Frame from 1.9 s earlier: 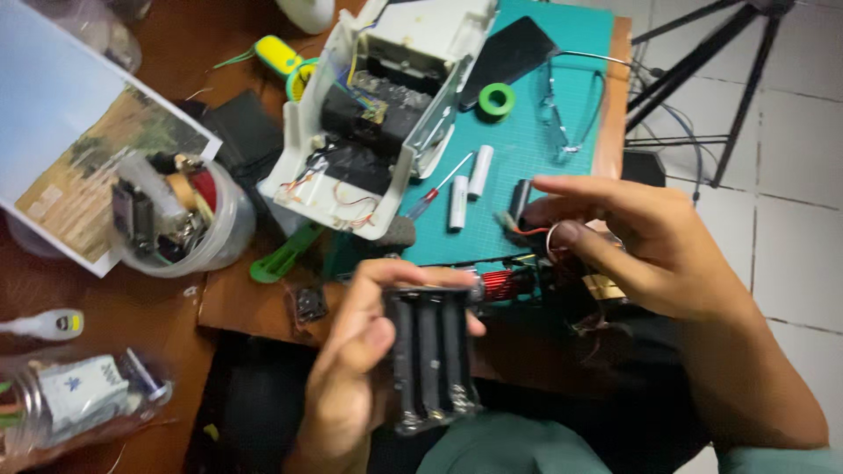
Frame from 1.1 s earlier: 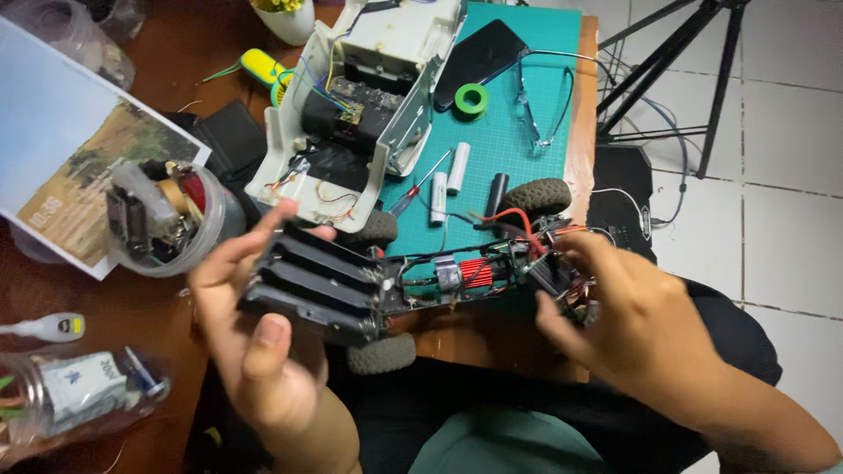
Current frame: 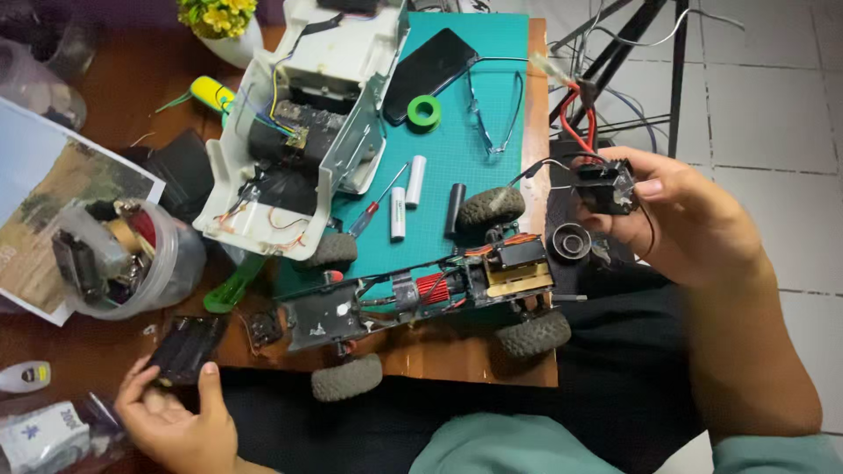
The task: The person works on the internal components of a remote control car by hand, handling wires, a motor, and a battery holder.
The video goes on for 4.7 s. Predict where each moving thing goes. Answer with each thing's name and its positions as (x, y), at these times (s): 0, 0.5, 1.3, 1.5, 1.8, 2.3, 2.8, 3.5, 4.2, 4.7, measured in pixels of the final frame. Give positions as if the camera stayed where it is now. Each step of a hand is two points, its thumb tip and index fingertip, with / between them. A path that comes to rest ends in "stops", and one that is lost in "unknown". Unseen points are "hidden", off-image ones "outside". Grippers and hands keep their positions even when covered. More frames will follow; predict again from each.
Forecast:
black battery holder: (187, 350) (199, 347) (203, 341) stops
black speed controller with red and black wires: (606, 188) (581, 204) (534, 295) (523, 295) (518, 315) (519, 336) (517, 319) (609, 221) (574, 233) (492, 254)
left hand: (209, 367)/(158, 377) (229, 366)/(168, 362) (520, 329)/(503, 287) (497, 316)/(486, 297) (496, 344)/(486, 326) (499, 367)/(482, 367) (494, 360)/(483, 353) (424, 239)/(420, 240) (530, 284)/(524, 240) (468, 268)/(469, 239)
right hand: (649, 183)/(581, 170) (623, 203)/(559, 181) (545, 330)/(543, 251) (536, 332)/(537, 255) (532, 361)/(492, 230) (527, 386)/(469, 269) (513, 366)/(478, 260) (616, 264)/(605, 189) (575, 275)/(570, 193) (548, 291)/(525, 234)

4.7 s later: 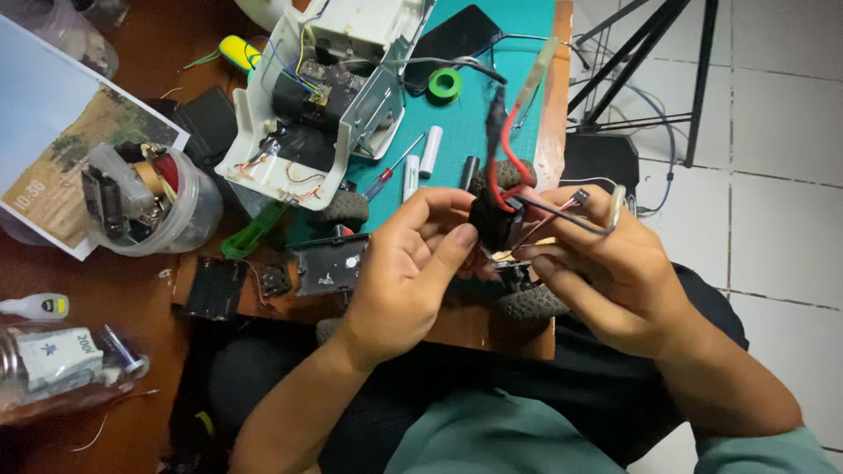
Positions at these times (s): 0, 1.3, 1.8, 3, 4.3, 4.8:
black speed controller with red and black wires: (494, 221) (479, 244) (476, 245) (478, 243) (469, 241) (476, 243)
RC car chassis with wheels: (428, 263) (428, 263) (415, 252) (412, 249) (414, 246) (421, 250)
left hand: (469, 233)/(472, 206) (475, 273)/(458, 224) (473, 274)/(455, 227) (472, 270)/(452, 222) (466, 266)/(446, 220) (470, 267)/(454, 226)
right hand: (546, 262)/(528, 203) (512, 270)/(497, 226) (526, 256)/(516, 207) (510, 250)/(494, 208) (509, 250)/(493, 207) (516, 248)/(492, 207)

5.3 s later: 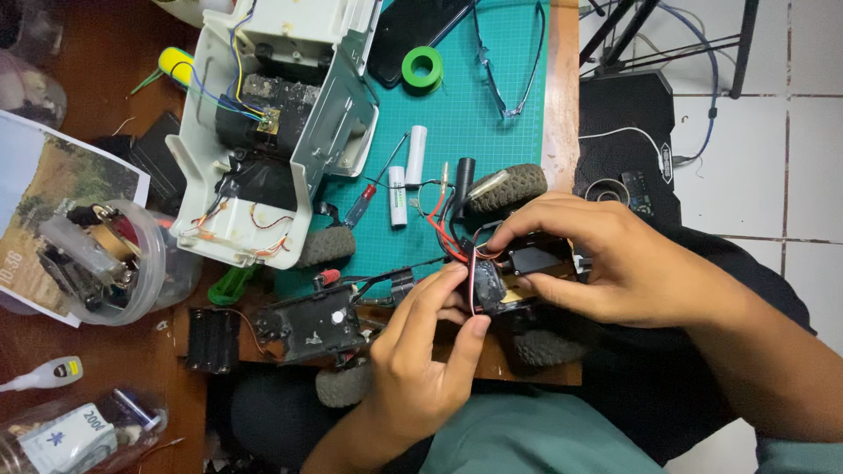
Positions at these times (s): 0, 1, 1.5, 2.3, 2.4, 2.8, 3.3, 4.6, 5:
RC car chassis with wheels: (415, 295) (396, 289) (396, 289) (408, 291) stops
left hand: (477, 314)/(456, 268) (446, 308)/(442, 268) (475, 323)/(450, 263) (486, 332)/(461, 276) stops
right hand: (533, 288)/(501, 244) (523, 308)/(503, 253) (515, 308)/(499, 259) (534, 298)/(521, 234) (536, 289)/(518, 226) (534, 283)/(516, 231) (534, 284)/(521, 238) (575, 275)/(541, 217) (575, 275)/(542, 218)

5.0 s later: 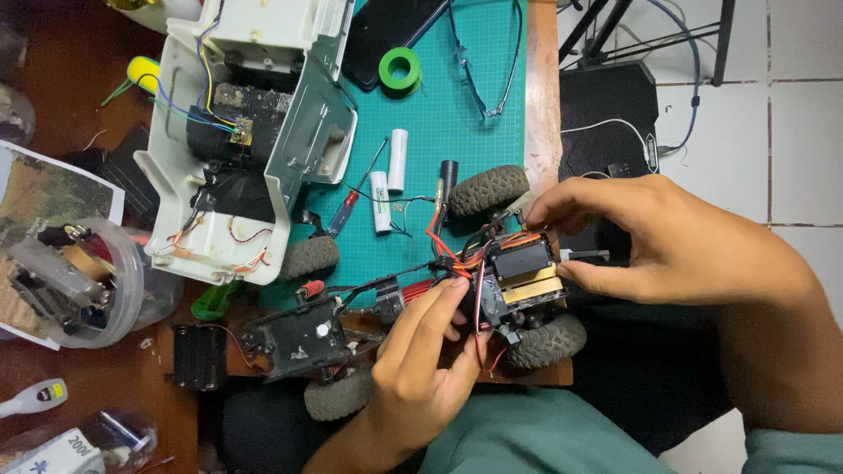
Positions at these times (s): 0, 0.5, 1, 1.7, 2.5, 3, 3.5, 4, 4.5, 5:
black speed controller with red and black wires: (485, 299) (450, 297) (440, 290) (450, 285) (474, 285) stops
RC car chassis with wheels: (404, 300) (395, 304) (387, 304) (393, 303) (395, 298) (398, 293) (408, 300) stops
left hand: (481, 331)/(457, 279) (460, 325)/(415, 276) (445, 318)/(397, 268) (450, 313)/(409, 265) (458, 320)/(437, 266) (457, 321)/(443, 263) (469, 321)/(456, 263) (467, 317)/(448, 267) stops
right hand: (569, 272)/(533, 216) (558, 284)/(521, 219) (514, 284)/(471, 256) (509, 284)/(491, 263) (512, 284)/(490, 249) (511, 283)/(487, 247) (508, 282)/(481, 248) (519, 259)/(486, 248) (582, 168)/(555, 164) (577, 156)/(558, 150)

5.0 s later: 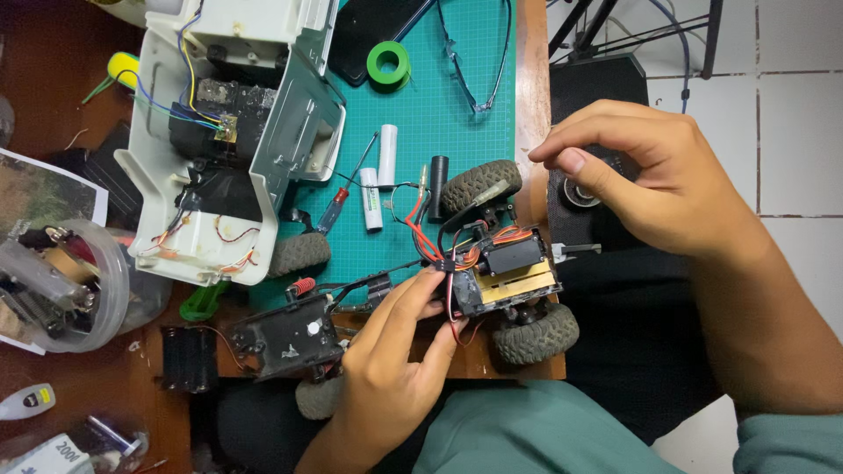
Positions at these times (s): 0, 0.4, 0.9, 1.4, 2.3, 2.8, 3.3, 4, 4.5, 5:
black speed controller with red and black wires: (462, 291) (460, 291) (457, 290) (440, 288) (424, 290) (428, 331) (419, 361) (439, 350) (484, 343) (526, 309)
RC car chassis with wheels: (395, 303) (395, 303) (395, 303) (400, 306) (421, 314) (422, 313) (419, 320) (410, 322) (402, 309) (421, 304)
left hand: (453, 321)/(432, 270) (452, 321)/(431, 271) (452, 320)/(429, 269) (442, 313)/(412, 268) (421, 311)/(407, 283) (423, 347)/(409, 325) (418, 374)/(398, 361) (417, 368)/(392, 343) (439, 369)/(455, 332) (495, 350)/(523, 326)
right hand: (564, 157)/(545, 150) (561, 160)/(542, 153) (552, 180)/(546, 188) (537, 280)/(551, 299) (543, 243)/(573, 274) (543, 256)/(539, 264) (545, 249)/(556, 263) (545, 252)/(530, 254) (539, 269)/(522, 271) (550, 289)/(527, 266)

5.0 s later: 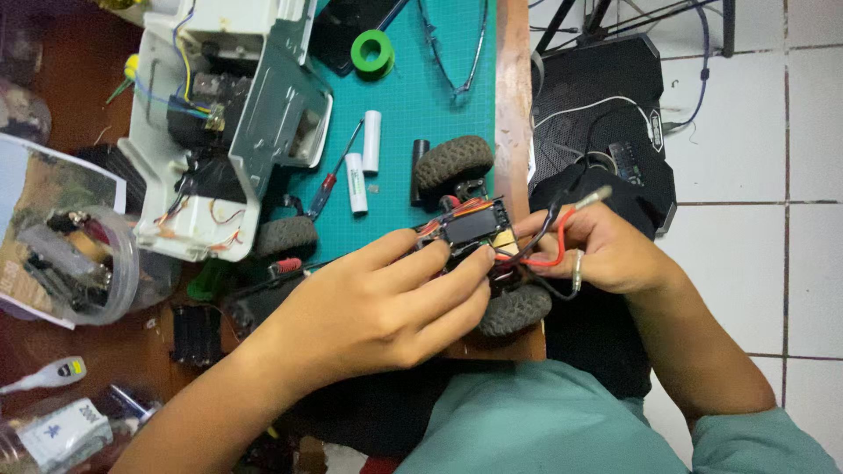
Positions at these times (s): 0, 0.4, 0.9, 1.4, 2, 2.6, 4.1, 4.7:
black speed controller with red and black wires: (477, 270) (455, 287) (428, 308) (402, 329) (404, 282) (418, 279) (418, 277) (425, 279)
RC car chassis with wheels: (389, 270) (396, 265) (395, 266) (368, 279) (356, 274) (360, 275) (359, 282) (358, 283)
left hand: (447, 309)/(472, 284) (450, 302)/(474, 281) (457, 304)/(493, 269) (396, 344)/(382, 322) (420, 306)/(363, 265) (435, 299)/(384, 260) (428, 307)/(387, 255) (416, 317)/(393, 256)
right hand: (531, 263)/(509, 242) (524, 273)/(504, 259) (523, 271)/(499, 259) (533, 263)/(532, 238) (509, 285)/(489, 204) (507, 289)/(491, 213) stops

